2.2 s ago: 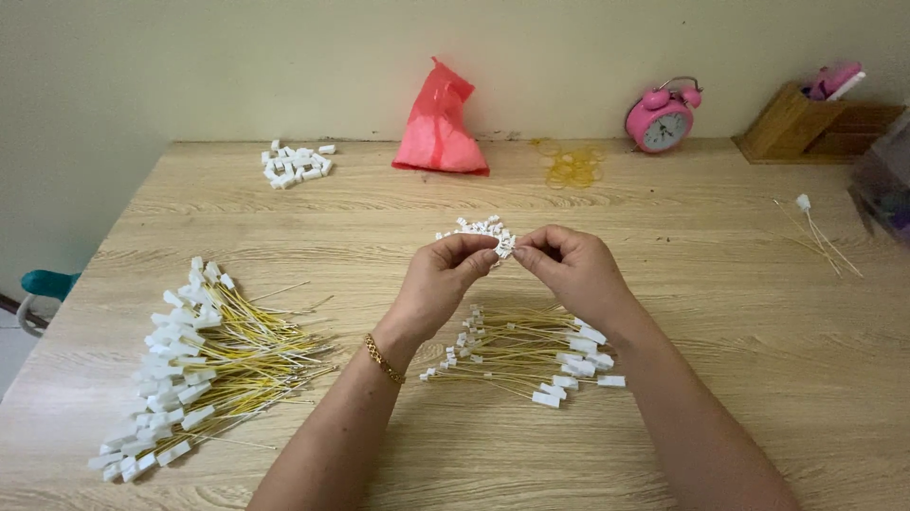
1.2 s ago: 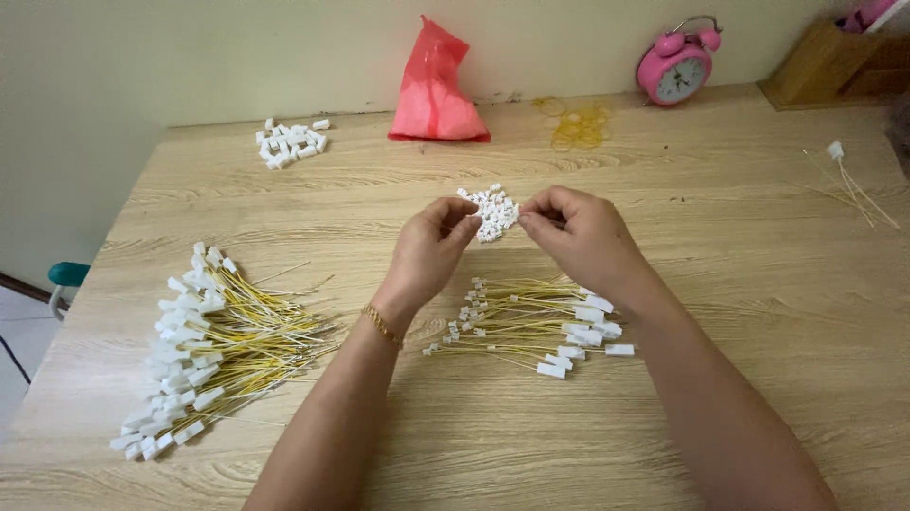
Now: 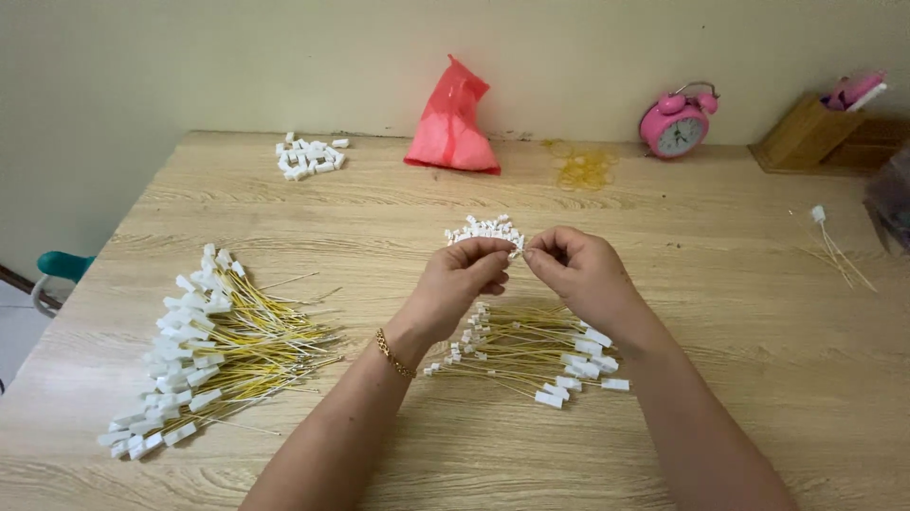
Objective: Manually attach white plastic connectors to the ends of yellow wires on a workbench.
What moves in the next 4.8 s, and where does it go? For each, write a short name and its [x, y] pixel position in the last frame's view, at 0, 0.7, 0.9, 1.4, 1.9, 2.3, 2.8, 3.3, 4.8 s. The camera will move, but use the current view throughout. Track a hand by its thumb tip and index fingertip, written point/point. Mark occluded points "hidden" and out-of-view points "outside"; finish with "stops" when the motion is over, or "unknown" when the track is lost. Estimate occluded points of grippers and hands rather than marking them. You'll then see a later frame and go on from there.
yellow wire pair with white plug: [525, 251] [523, 256] [521, 255] [524, 257] [526, 257] [526, 258] [526, 261] [527, 264] [522, 281]
small white connector: [512, 251] [513, 257] [514, 257] [509, 251] [510, 253] [512, 253] [512, 258] [515, 262] [513, 282]
left hand: [500, 255]/[511, 250] [502, 253]/[508, 258] [503, 252]/[511, 255] [495, 249]/[510, 244] [494, 249]/[510, 245] [497, 255]/[507, 247] [501, 260]/[513, 249] [505, 265]/[513, 255] [505, 280]/[513, 276]
right hand: [528, 254]/[528, 259] [526, 257]/[527, 259] [526, 259]/[528, 261] [530, 259]/[532, 262] [530, 260]/[532, 265] [531, 260]/[534, 265] [531, 264]/[532, 267] [530, 266]/[536, 269] [523, 279]/[523, 285]

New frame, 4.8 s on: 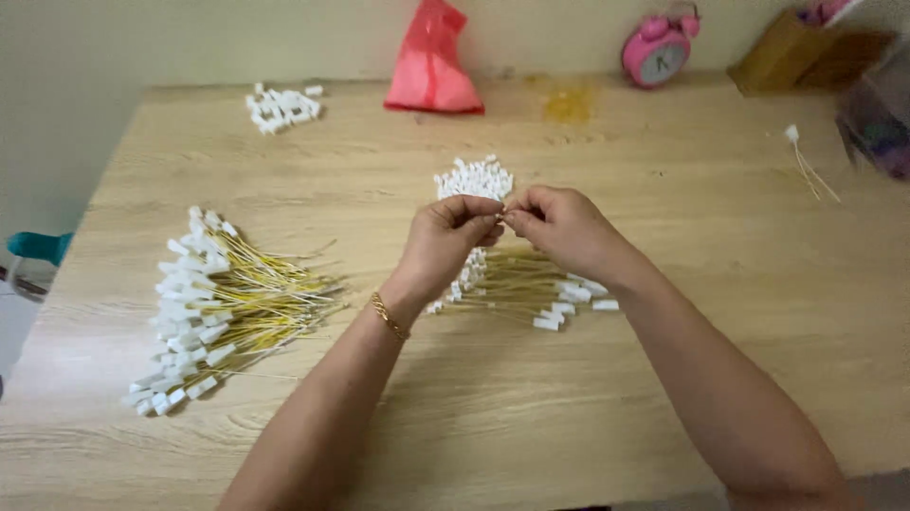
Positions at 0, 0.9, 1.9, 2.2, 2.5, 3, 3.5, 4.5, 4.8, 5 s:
bundle of yellow wires with connectors on both ends: [523, 284] [546, 279] [574, 287] [574, 281] [573, 287] [609, 253] [323, 135] [199, 185] stops
large bundle of yellow wires with one bare end: [227, 308] [227, 308] [240, 306] [252, 306] [241, 311] [246, 311] [399, 300] [419, 280] [526, 289] [594, 308]
left hand: [491, 216]/[499, 212] [502, 234]/[499, 209] [244, 302]/[203, 243] [285, 385]/[256, 256] [273, 366]/[263, 263] [268, 309]/[298, 290] [418, 327]/[420, 317] [454, 293]/[456, 288] [533, 336]/[550, 340] [576, 358]/[593, 362]
right hand: [508, 213]/[509, 220] [620, 222]/[585, 221] [572, 280]/[552, 261] [586, 303]/[560, 263] [589, 305]/[562, 267] [602, 268]/[602, 224] [313, 152]/[317, 140] [448, 207]/[440, 188] [589, 248]/[576, 223] [651, 252]/[632, 230]

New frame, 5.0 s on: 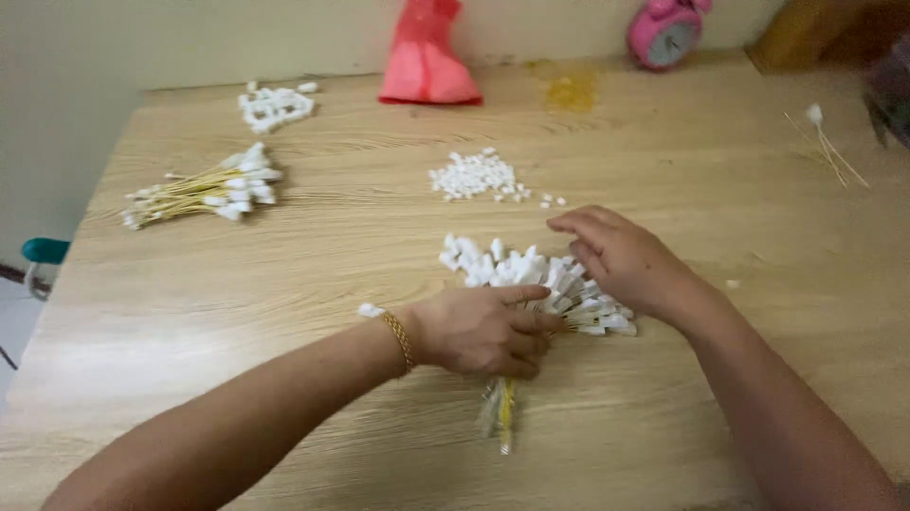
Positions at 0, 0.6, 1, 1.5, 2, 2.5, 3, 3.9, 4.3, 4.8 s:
large bundle of yellow wires with one bare end: [526, 312] [536, 269] [555, 256] [503, 261] [440, 330] [440, 350] [468, 323] [466, 243] [436, 291] [436, 291]
pile of small white connectors: [475, 176] [475, 176] [475, 176] [475, 176] [475, 176] [357, 186] [332, 182] [336, 215] stops
yellow wire pair with white plug: [375, 311] [375, 311] [375, 311] [375, 311] [375, 311] [375, 311] [375, 311] [262, 412] [374, 417] [402, 314]
left hand: [511, 373]/[528, 374] [500, 311]/[531, 316] [500, 271]/[478, 201] [466, 280]/[465, 234] [397, 359]/[401, 303] [408, 375]/[417, 318] [441, 326]/[452, 277] [296, 390]/[299, 377] [370, 341]/[379, 321] [397, 322]/[414, 314]
right hand: [574, 249]/[554, 226] [701, 296]/[694, 274] [765, 298]/[819, 262] [694, 308]/[745, 255] [549, 260]/[585, 192] [383, 221]/[398, 145] [352, 176]/[357, 119] [503, 300]/[489, 272] [397, 344]/[391, 291] [417, 297]/[428, 240]

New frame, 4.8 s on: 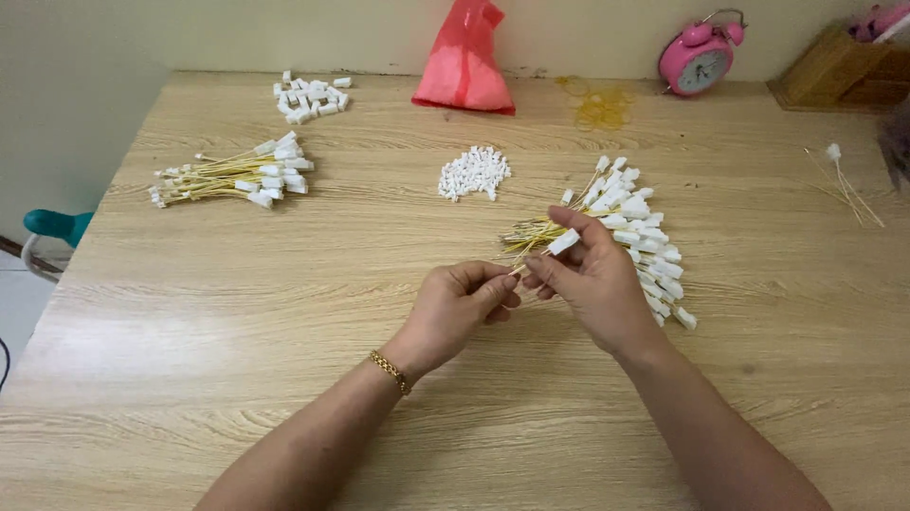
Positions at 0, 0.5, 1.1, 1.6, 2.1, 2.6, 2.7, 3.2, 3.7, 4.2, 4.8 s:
pile of small white connectors: [473, 172] [473, 172] [444, 170] [423, 181] [417, 230] stops
yellow wire pair with white plug: [537, 258] [526, 254] [583, 258] [564, 261] [523, 267] [519, 270] [508, 273] [508, 269] [509, 274] [522, 264] [519, 265]
left hand: [507, 280]/[520, 279] [483, 262]/[487, 254] [527, 178]/[517, 154] [467, 220]/[462, 220] [467, 255]/[479, 246] [480, 276]/[482, 281] [485, 277]/[486, 280] [483, 276]/[491, 274] [482, 277]/[486, 274] [443, 226]/[432, 219] [453, 237]/[440, 236]
right hand: [533, 259]/[548, 214] [561, 262]/[559, 254] [604, 241]/[604, 235] [581, 252]/[576, 237] [547, 279]/[543, 278] [540, 276]/[538, 265] [510, 284]/[506, 272] [507, 275]/[502, 273] [505, 277]/[504, 269] [519, 265]/[518, 269] [516, 269]/[516, 272]

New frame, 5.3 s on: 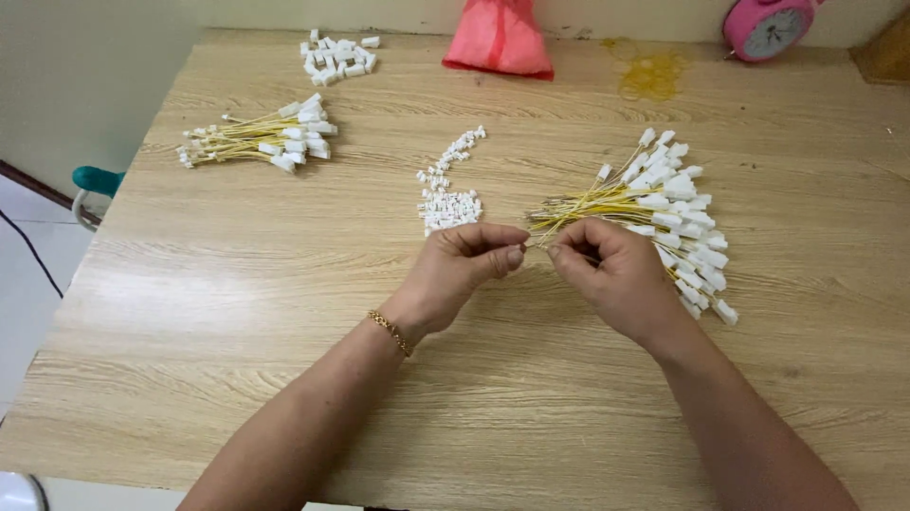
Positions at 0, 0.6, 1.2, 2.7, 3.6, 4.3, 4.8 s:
yellow wire pair with white plug: [555, 250] [554, 257] [560, 261] [546, 259] [557, 336] stops
yellow wire pair with white plug: hidden hidden hidden hidden hidden [633, 243] [559, 250]
small white connector: [523, 246] [535, 257] [531, 259] [535, 255] hidden [484, 321] [484, 321]
left hand: [513, 255]/[523, 240] [524, 260]/[535, 257] [514, 255]/[535, 247] [514, 250]/[524, 230] [508, 299]/[508, 282] [568, 252]/[568, 245] [542, 257]/[541, 257]
right hand: [555, 254]/[556, 256] [550, 260]/[552, 261] [551, 261]/[556, 264] [545, 259]/[543, 262] [631, 237]/[641, 228] [697, 259]/[696, 247] [561, 258]/[558, 242]

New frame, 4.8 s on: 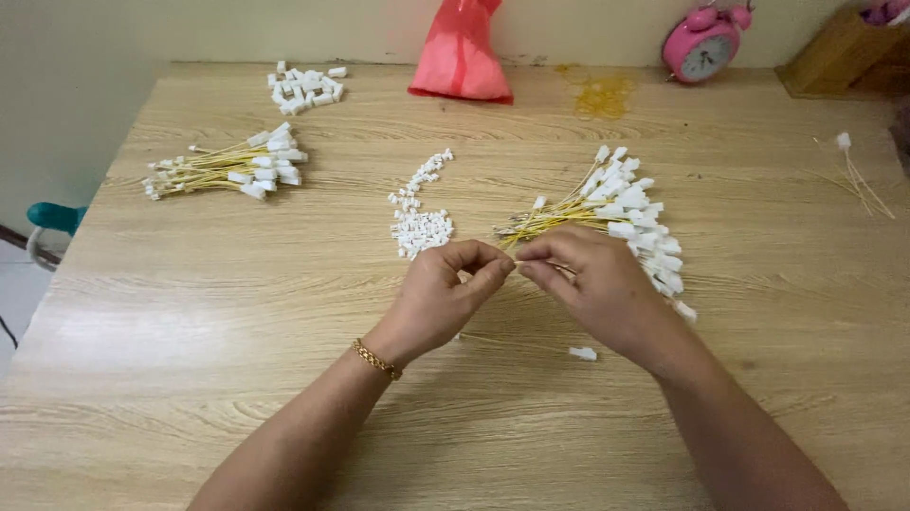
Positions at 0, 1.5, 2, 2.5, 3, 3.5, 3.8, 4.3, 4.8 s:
left hand: [508, 269]/[509, 269] [485, 262]/[494, 258] [486, 264]/[493, 260] [486, 263]/[490, 265] [421, 204]/[423, 185] [444, 215]/[436, 215] [445, 213]/[441, 212] [477, 267]/[484, 259] [480, 271]/[489, 262]
right hand: [525, 269]/[522, 254] [516, 260]/[513, 263] [519, 260]/[514, 265] [509, 269]/[508, 266] [520, 262]/[520, 263] [518, 262]/[520, 263] [519, 260]/[520, 264] [513, 270]/[513, 274] [512, 275]/[520, 276]

